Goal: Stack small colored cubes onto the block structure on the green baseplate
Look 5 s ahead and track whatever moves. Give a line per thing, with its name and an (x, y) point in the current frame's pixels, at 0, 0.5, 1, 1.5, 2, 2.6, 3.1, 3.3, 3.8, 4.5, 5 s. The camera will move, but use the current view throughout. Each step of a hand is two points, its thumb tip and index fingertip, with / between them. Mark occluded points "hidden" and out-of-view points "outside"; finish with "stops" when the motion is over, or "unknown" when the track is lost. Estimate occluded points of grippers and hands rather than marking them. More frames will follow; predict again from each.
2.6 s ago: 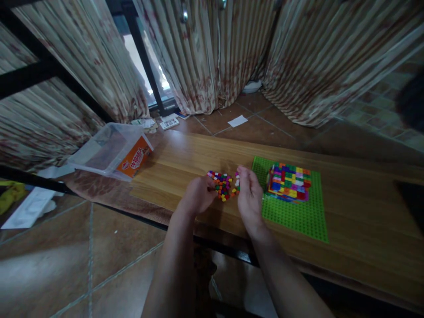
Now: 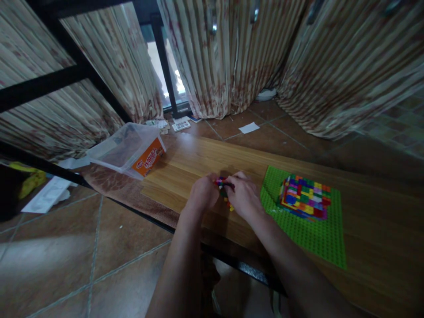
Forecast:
small green cube: hidden hidden hidden (222, 182) hidden hidden hidden (312, 214) hidden hidden hidden
small pink cube: hidden hidden hidden hidden (260, 214) (305, 208) (317, 213) (318, 214) hidden hidden hidden
left hand: (212, 187)/(220, 184) (213, 187)/(221, 187) (214, 188)/(220, 189) (215, 186)/(220, 185) (217, 180)/(218, 182) (309, 207)/(309, 211) (325, 212)/(312, 208) (321, 207)/(310, 218) (323, 210)/(315, 227) (262, 190)/(255, 204) (218, 185)/(217, 193)
right hand: (227, 186)/(222, 186) (223, 184)/(219, 182) (223, 187)/(220, 186) (227, 184)/(225, 186) (259, 211)/(259, 211) (303, 219)/(302, 215) (316, 218)/(311, 211) (318, 219)/(313, 213) (321, 212)/(309, 215) (285, 207)/(280, 215) (249, 200)/(243, 199)

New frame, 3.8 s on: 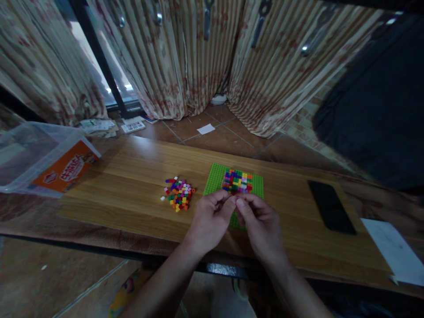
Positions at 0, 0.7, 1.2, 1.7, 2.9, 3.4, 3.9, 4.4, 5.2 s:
small red cube: hidden hidden hidden hidden hidden (197, 205) (193, 202) (197, 199) (205, 194)
left hand: (239, 198)/(236, 213) (198, 189)/(194, 203) (163, 190)/(163, 198) (162, 192)/(173, 192) (200, 199)/(203, 202) (178, 205)/(180, 205) (175, 196)/(179, 194) (178, 178)/(178, 179) (209, 187)/(211, 186)
right hand: (238, 199)/(234, 203) (214, 200)/(214, 209) (196, 199)/(191, 199) (197, 201)/(189, 195) (200, 197)/(201, 204) (198, 206)/(195, 208) (194, 202)/(192, 205) (199, 206)/(194, 209) (208, 199)/(209, 191)

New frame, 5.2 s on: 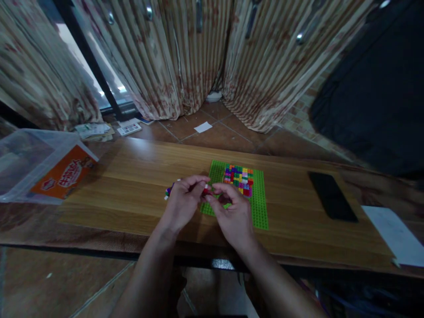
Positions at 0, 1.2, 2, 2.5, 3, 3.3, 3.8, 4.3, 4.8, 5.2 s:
small red cube: (207, 191) (249, 184) (245, 187) hidden hidden hidden hidden hidden hidden hidden
small orange cube: hidden hidden hidden hidden hidden hidden (220, 190) (248, 181) (240, 184) (241, 184)
left hand: (210, 184)/(213, 183) (178, 187)/(180, 191) (180, 187)/(188, 186) (168, 178)/(175, 174) (184, 176)/(190, 173) (183, 173)/(191, 174) (173, 166)/(179, 173) (191, 171)/(192, 170) (225, 191)/(230, 186) (225, 192)/(229, 186)
right hand: (210, 196)/(210, 188) (250, 182)/(252, 178) (245, 186)/(243, 185) (202, 203)/(196, 204) (192, 207)/(188, 208) (188, 209)/(187, 211) (222, 192)/(220, 185) (250, 182)/(246, 182) (242, 183)/(239, 183) (243, 184)/(240, 184)

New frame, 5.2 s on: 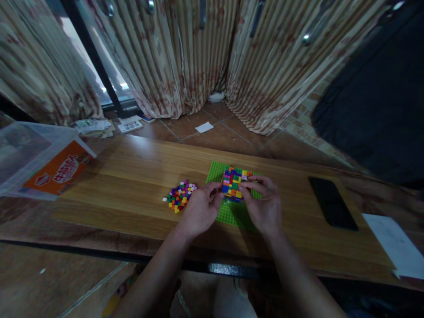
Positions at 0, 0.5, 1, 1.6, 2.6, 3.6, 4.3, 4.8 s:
left hand: (223, 194)/(228, 188) (223, 195)/(229, 189) (186, 174)/(189, 170) (180, 174)/(184, 169) (184, 175)/(187, 172) stops
right hand: (242, 186)/(239, 187) (244, 189)/(237, 189) (222, 206)/(215, 204) (203, 198)/(194, 191) (239, 192)/(234, 189) (244, 187)/(239, 190) (253, 182)/(251, 181) (244, 182)/(250, 176)

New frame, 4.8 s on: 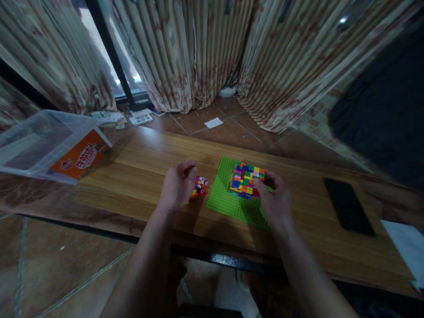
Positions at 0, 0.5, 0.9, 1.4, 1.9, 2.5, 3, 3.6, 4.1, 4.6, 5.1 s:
small orange cube: hidden hidden hidden hidden (206, 189) (228, 190) (268, 180) (249, 182) (254, 181) (252, 184) hidden
right hand: (255, 178)/(261, 172) (268, 176)/(273, 170) (217, 200)/(209, 198) (209, 193)/(196, 191) (208, 191)/(204, 190) (226, 194)/(226, 188) (268, 179)/(266, 179) (251, 183)/(248, 185) (255, 181)/(253, 183) (255, 186)/(250, 186) (254, 186)/(248, 188)

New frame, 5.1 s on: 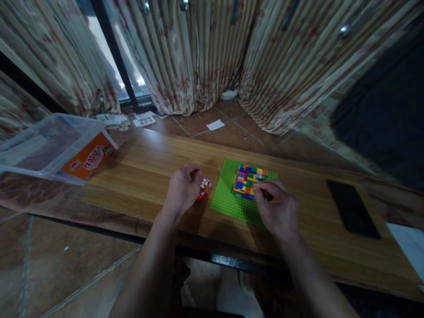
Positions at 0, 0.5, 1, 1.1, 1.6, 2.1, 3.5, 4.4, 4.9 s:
small red cube: hidden hidden hidden hidden (213, 190) (258, 187) (258, 186) hidden hidden
left hand: (199, 172)/(204, 170) (195, 172)/(200, 169) (193, 173)/(199, 171) (192, 174)/(198, 171) (192, 173)/(197, 171) (198, 174)/(202, 173) (196, 174)/(200, 172) (177, 180)/(181, 176) (181, 191)/(189, 192)
right hand: (258, 187)/(251, 190) (237, 194)/(231, 195) (210, 188)/(202, 186) (208, 187)/(201, 187) (218, 191)/(212, 191) (260, 188)/(256, 187) (260, 183)/(260, 185) (225, 201)/(220, 202) (207, 195)/(203, 197)

